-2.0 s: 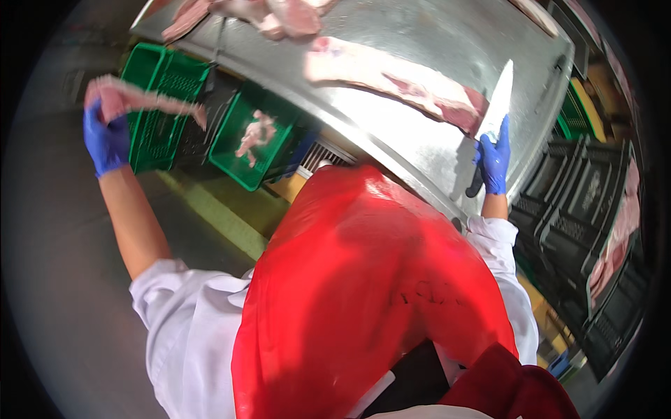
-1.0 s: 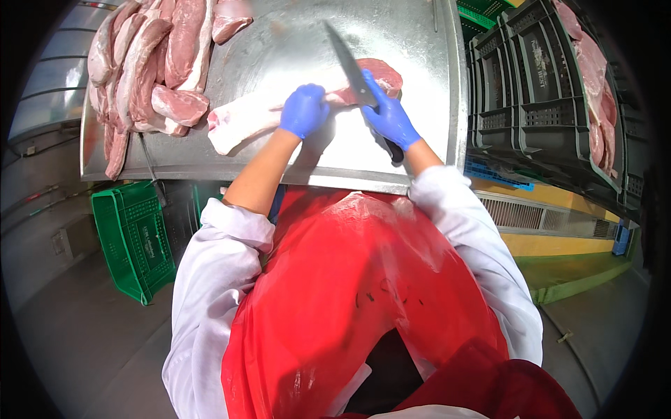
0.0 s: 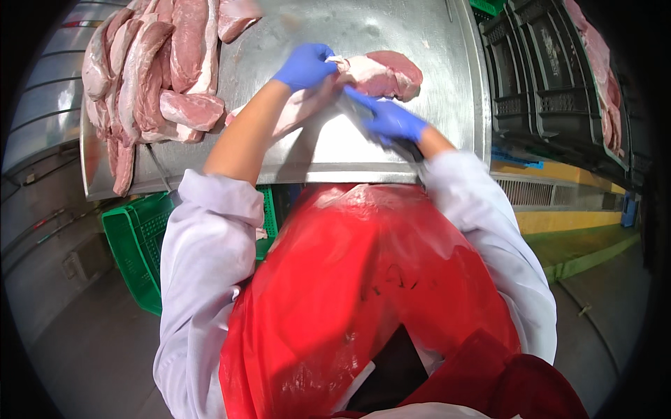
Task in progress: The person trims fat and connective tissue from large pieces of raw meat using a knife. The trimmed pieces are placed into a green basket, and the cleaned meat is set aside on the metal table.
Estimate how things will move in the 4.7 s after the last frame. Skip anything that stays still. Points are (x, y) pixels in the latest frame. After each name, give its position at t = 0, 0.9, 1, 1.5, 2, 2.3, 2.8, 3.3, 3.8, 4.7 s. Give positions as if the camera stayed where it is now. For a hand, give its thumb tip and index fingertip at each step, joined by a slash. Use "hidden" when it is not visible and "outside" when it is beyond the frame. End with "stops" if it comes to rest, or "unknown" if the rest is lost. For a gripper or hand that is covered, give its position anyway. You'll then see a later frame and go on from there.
large knife with black handle: (362, 115) (303, 150) (287, 147) (269, 169) (294, 106) (288, 91) (307, 91) (300, 108) (309, 72) (323, 143)
long pork loin with fat cap: (325, 92) (314, 94) (314, 94) (314, 94) (314, 94) (314, 94) (314, 94) (314, 94) (314, 93) (331, 80)
long strip of white fat: (330, 73) (270, 92) (251, 103) (189, 151) (184, 212) (184, 231) (239, 213) hidden hidden hidden
left hand: (335, 66)/(331, 66) (285, 42)/(286, 52) (260, 39)/(265, 47) (133, 82)/(144, 77) unknown
right hand: (363, 123)/(347, 93) (292, 143)/(287, 113) (278, 144)/(271, 120) (267, 167)/(260, 147) (299, 128)/(290, 96) (314, 96)/(287, 82) (329, 86)/(299, 85) (327, 113)/(300, 104) (328, 84)/(310, 58) (318, 149)/(327, 115)

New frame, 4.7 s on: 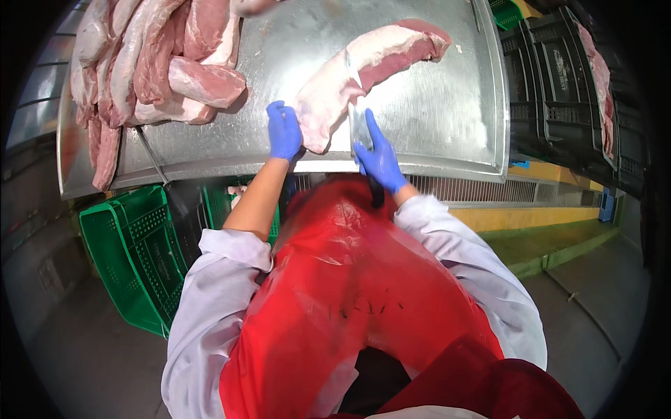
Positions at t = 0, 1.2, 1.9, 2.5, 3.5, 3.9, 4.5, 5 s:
large knife with black handle: (362, 131) (322, 87) (304, 92) (286, 108) (358, 86) (272, 102) (318, 107) (300, 106)
long pork loin with fat cap: (362, 68) (347, 62) stops
small pink meat trimming: hidden hidden hidden hidden hidden (245, 105) (201, 195) hidden
left hand: (290, 107)/(281, 101) (304, 79)/(297, 82) (283, 72)/(280, 75) (254, 71)/(250, 75) (256, 106)/(247, 90) (253, 111)/(244, 105) (203, 202)/(198, 197) (237, 173)/(220, 173)
right hand: (357, 137)/(368, 102) (330, 102)/(331, 73) (310, 113)/(311, 81) (291, 126)/(289, 90) (359, 102)/(362, 64) (281, 120)/(271, 87) (344, 107)/(310, 100) (317, 115)/(292, 90)

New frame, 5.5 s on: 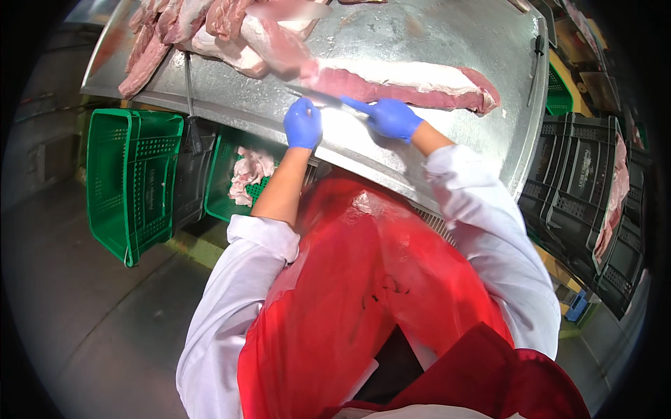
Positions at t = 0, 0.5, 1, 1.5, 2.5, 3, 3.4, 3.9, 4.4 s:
large knife with black handle: (344, 106) (410, 124) (473, 114) (448, 142) (439, 86) (418, 121) (386, 125) (363, 64) (317, 109)
small scrap of fat: (311, 106) (237, 121) hidden hidden hidden hidden hidden hidden hidden
wide strip of fat and meat: hidden hidden hidden hidden (440, 73) (423, 48) (430, 41) (419, 27) outside
left hand: (314, 107)/(312, 109) (237, 129)/(233, 127) (336, 97)/(336, 75) (370, 79)/(372, 69) (447, 70)/(439, 70) (437, 35)/(431, 34) (443, 19)/(442, 24) outside unknown
right hand: (366, 121)/(341, 100) (416, 132)/(414, 107) (467, 125)/(484, 107) (448, 153)/(461, 132) (432, 103)/(442, 79) (418, 122)/(426, 95) (387, 113)/(402, 87) (359, 85)/(374, 58) (316, 114)/(327, 79)

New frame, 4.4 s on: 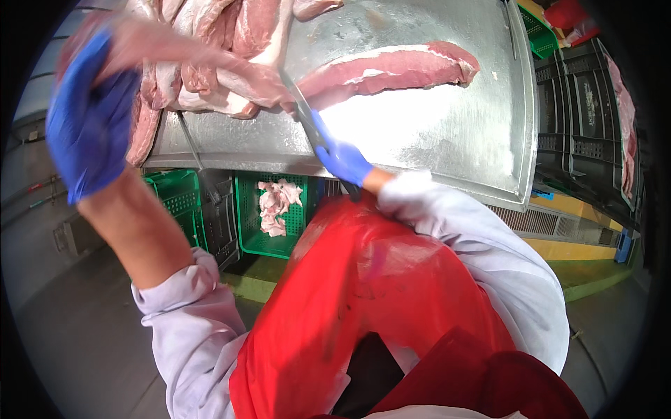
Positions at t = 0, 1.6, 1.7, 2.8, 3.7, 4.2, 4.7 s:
large knife with black handle: (315, 131) (469, 95) (466, 84) (414, 108) (373, 105) (343, 136) (332, 161)
long pork loin with fat cap: (383, 69) (386, 93) (388, 90) (381, 88) stops
long ragged pink meat strip: hidden hidden hidden (381, 62) (347, 64) (275, 86) (195, 188)
left hand: (88, 60)/(104, 32) (379, 79)/(365, 69) (402, 68)/(385, 55) (389, 51)/(384, 53) (340, 36)/(338, 35) (240, 71)/(238, 55) (115, 254)/(110, 221)
right hand: (316, 136)/(314, 100) (462, 108)/(472, 84) (462, 91)/(474, 69) (414, 116)/(416, 84) (368, 102)/(367, 69) (350, 145)/(338, 114) (352, 172)/(330, 144)

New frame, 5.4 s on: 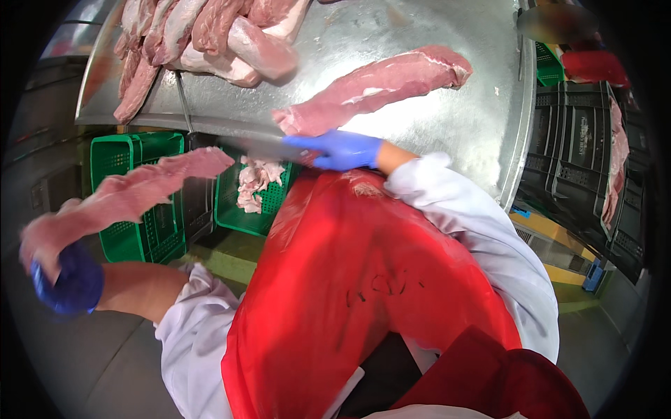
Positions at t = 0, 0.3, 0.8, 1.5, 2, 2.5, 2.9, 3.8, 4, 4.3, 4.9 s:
large knife with black handle: (288, 150) (402, 64) (406, 153) (507, 179) (508, 205) (512, 216) (500, 243) (504, 137) (473, 113) (455, 124) (498, 159)
long pork loin with fat cap: (372, 89) (372, 89) (372, 89) (372, 89) (388, 62) (625, 164) (603, 205) hidden hidden hidden hidden
cut half of lean pork loin: hidden hidden (320, 76) hidden (643, 235) (643, 235) (643, 235) hidden hidden hidden hidden
pork loin with thin white membrane: (215, 21) (215, 21) (215, 21) (215, 21) (215, 21) (215, 21) (215, 21) (215, 21) outside outside (412, 63)
left hand: (57, 228)/(56, 211) (310, 128)/(294, 95) (321, 75)/(311, 61) unknown
right hand: (314, 161)/(286, 136) (401, 74)/(407, 46) (410, 173)/(412, 142) (498, 201)/(515, 179) (502, 223)/(517, 205) (503, 229)/(519, 216) (487, 254)/(502, 248) (498, 154)/(512, 130) (471, 134)/(483, 107) (449, 151)/(469, 127) (487, 175)/(508, 158)

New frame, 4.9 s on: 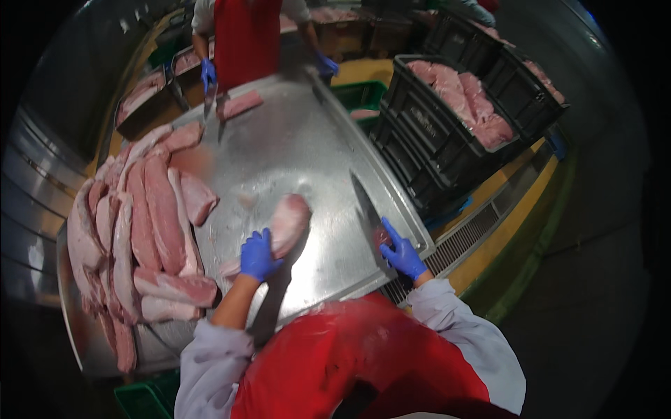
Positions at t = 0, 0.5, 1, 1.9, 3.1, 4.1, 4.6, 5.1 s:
large knife with black handle: (380, 230) (391, 237) (361, 227) (344, 257) (296, 266) (279, 332) (324, 228) (340, 307)
pork loin with thin white membrane: (273, 236) (300, 244) (293, 245) (296, 244) (286, 240) stops
thin strip of membrane: hidden hidden hidden (305, 222) (299, 224) (197, 325) (228, 404) hidden
left hand: (277, 260)/(266, 233) (306, 254)/(289, 240) (311, 226)/(307, 228) (303, 220)/(299, 224) (303, 202)/(303, 206) (138, 330)/(141, 319) (213, 407)/(212, 410) (251, 301)/(241, 294)
right hand: (382, 249)/(386, 221) (396, 254)/(397, 228) (365, 241)/(364, 215) (345, 262)/(334, 241) (299, 271)/(291, 245) (284, 332)/(267, 310) (320, 229)/(324, 206) (348, 318)/(342, 292)

